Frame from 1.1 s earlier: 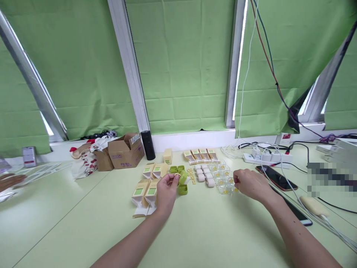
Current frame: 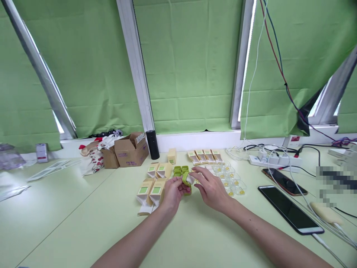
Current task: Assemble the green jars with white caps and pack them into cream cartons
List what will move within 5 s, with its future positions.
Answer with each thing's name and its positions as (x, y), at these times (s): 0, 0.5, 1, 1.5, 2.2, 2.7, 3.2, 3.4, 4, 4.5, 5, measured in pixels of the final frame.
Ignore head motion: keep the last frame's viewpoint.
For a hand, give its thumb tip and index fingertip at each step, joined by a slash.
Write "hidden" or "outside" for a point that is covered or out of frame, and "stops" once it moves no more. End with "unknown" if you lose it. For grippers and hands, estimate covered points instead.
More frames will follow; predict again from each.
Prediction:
green square jar: (186, 179) (193, 178) (192, 179) (192, 181) (196, 183) (193, 182) (193, 182) (193, 182) (193, 182) (193, 179) (191, 179)
white cap: (191, 179) (198, 178) (199, 180) (198, 182) (197, 182) (197, 183) (196, 183) (196, 183) (198, 182) (199, 180) (205, 173)
left hand: (186, 178)/(186, 181) (186, 174)/(186, 181) (193, 182)/(192, 175) (194, 183)/(195, 177) (194, 182)/(193, 177) (193, 184)/(195, 178) (191, 184)/(195, 179) (191, 184)/(195, 179) (195, 185)/(195, 177) (199, 183)/(195, 175) (193, 178)/(189, 172)
right hand: (200, 183)/(190, 175) (197, 182)/(197, 176) (196, 183)/(199, 178) (197, 188)/(200, 177) (199, 187)/(197, 174) (200, 187)/(192, 177) (199, 187)/(191, 178) (199, 186)/(191, 179) (199, 186)/(195, 179) (198, 182)/(197, 179) (207, 173)/(203, 173)

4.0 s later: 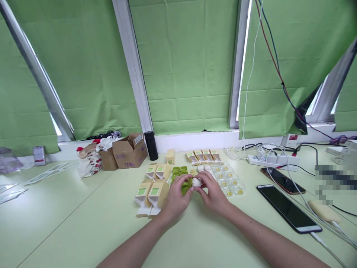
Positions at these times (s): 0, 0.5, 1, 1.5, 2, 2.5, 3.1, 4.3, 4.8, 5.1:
green square jar: (191, 182) (191, 180) (189, 179) (186, 176) (186, 176) (187, 177) (187, 177) (190, 178) (195, 182) (197, 184)
white cap: (196, 182) (197, 181) (203, 173) (204, 172) (207, 172) (205, 178) (204, 184) (205, 185) (205, 185) hidden
left hand: (193, 186)/(194, 178) (197, 184)/(193, 176) (191, 179)/(187, 173) (187, 177)/(182, 170) (187, 177)/(183, 170) (186, 178)/(183, 171) (187, 178)/(184, 171) (191, 183)/(186, 174) (196, 187)/(191, 182) (198, 188)/(195, 185)
right hand: (197, 187)/(193, 180) (196, 183)/(195, 179) (205, 173)/(202, 173) (207, 171)/(205, 170) (203, 174)/(204, 167) (208, 182)/(202, 175) (209, 188)/(203, 183) (201, 187)/(197, 177) (197, 191)/(197, 177) (200, 190)/(197, 178)

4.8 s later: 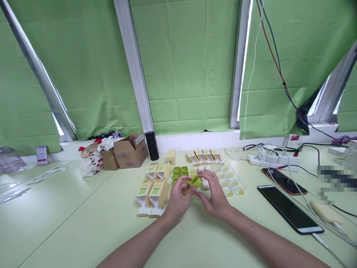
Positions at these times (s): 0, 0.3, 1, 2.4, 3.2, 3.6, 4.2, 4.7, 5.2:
left hand: (196, 187)/(192, 182) (198, 188)/(195, 185) (193, 184)/(191, 182) (194, 187)/(192, 190) (194, 186)/(192, 189) (194, 186)/(191, 180) (195, 187)/(194, 176) (194, 190)/(195, 180) (196, 193)/(198, 182)
right hand: (198, 191)/(198, 177) (200, 190)/(198, 178) (198, 191)/(198, 178) (197, 194)/(195, 181) (197, 193)/(194, 180) (198, 185)/(194, 173) (200, 188)/(195, 175) (203, 186)/(196, 184) (203, 185)/(198, 187)

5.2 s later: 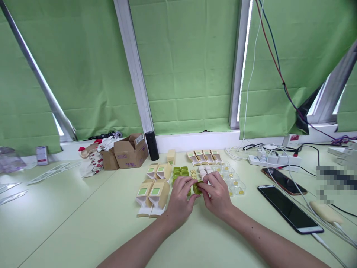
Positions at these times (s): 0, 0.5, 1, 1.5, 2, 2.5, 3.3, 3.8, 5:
green square jar: (197, 188) (196, 187) (195, 186) (195, 185) (188, 179) (180, 174) (181, 173) (181, 173) (177, 188)
left hand: (196, 192)/(198, 182) (196, 191)/(197, 181) (195, 190)/(196, 179) (194, 190)/(196, 179) (187, 184)/(187, 174) (182, 176)/(179, 168) (180, 171)/(179, 172) (177, 174)/(181, 176) (176, 190)/(174, 199)
right hand: (203, 185)/(198, 187) (203, 184)/(199, 188) (203, 185)/(199, 189) (203, 185)/(198, 188) (201, 186)/(197, 190) (199, 183)/(196, 187) (197, 197)/(197, 199) (195, 206)/(193, 206) (196, 206)/(193, 206)

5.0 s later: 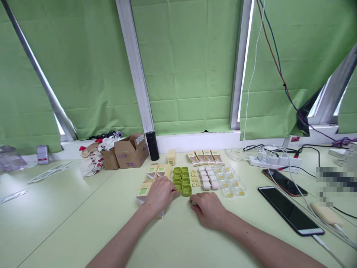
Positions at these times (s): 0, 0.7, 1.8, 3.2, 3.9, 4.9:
closed cream carton: (171, 159) (171, 159) (171, 159) (172, 156) (180, 147) (199, 202)
left hand: (176, 190)/(175, 199) (177, 195)/(171, 202) (174, 193)/(172, 198) (179, 161)/(176, 158) (182, 154)/(184, 147) (184, 216)/(197, 201)
right hand: (196, 206)/(193, 206) (195, 206)/(190, 200) (195, 206)/(192, 202) (196, 207)/(194, 206) (197, 202)/(195, 203) (210, 178)/(209, 182)

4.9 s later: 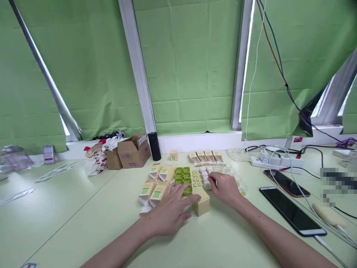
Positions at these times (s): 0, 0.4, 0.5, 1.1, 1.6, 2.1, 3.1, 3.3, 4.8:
closed cream carton: (201, 201) (200, 201) (200, 201) (200, 201) (203, 197) (204, 194) (204, 195) (204, 190) (200, 187)
left hand: (185, 214)/(198, 200) (158, 204)/(170, 193) (158, 204)/(169, 194) (175, 199)/(180, 184) (198, 197)/(198, 184) (197, 197)/(198, 189) (204, 203)/(200, 191) (200, 199)/(199, 184) (190, 195)/(197, 180)
right hand: (212, 178)/(211, 182) (211, 179)/(210, 182) (211, 179)/(210, 182) (210, 180)/(206, 182) (213, 184)/(207, 183) (214, 180)/(207, 180) (214, 177)/(210, 177) (216, 177)/(212, 175) (209, 186)/(204, 177)

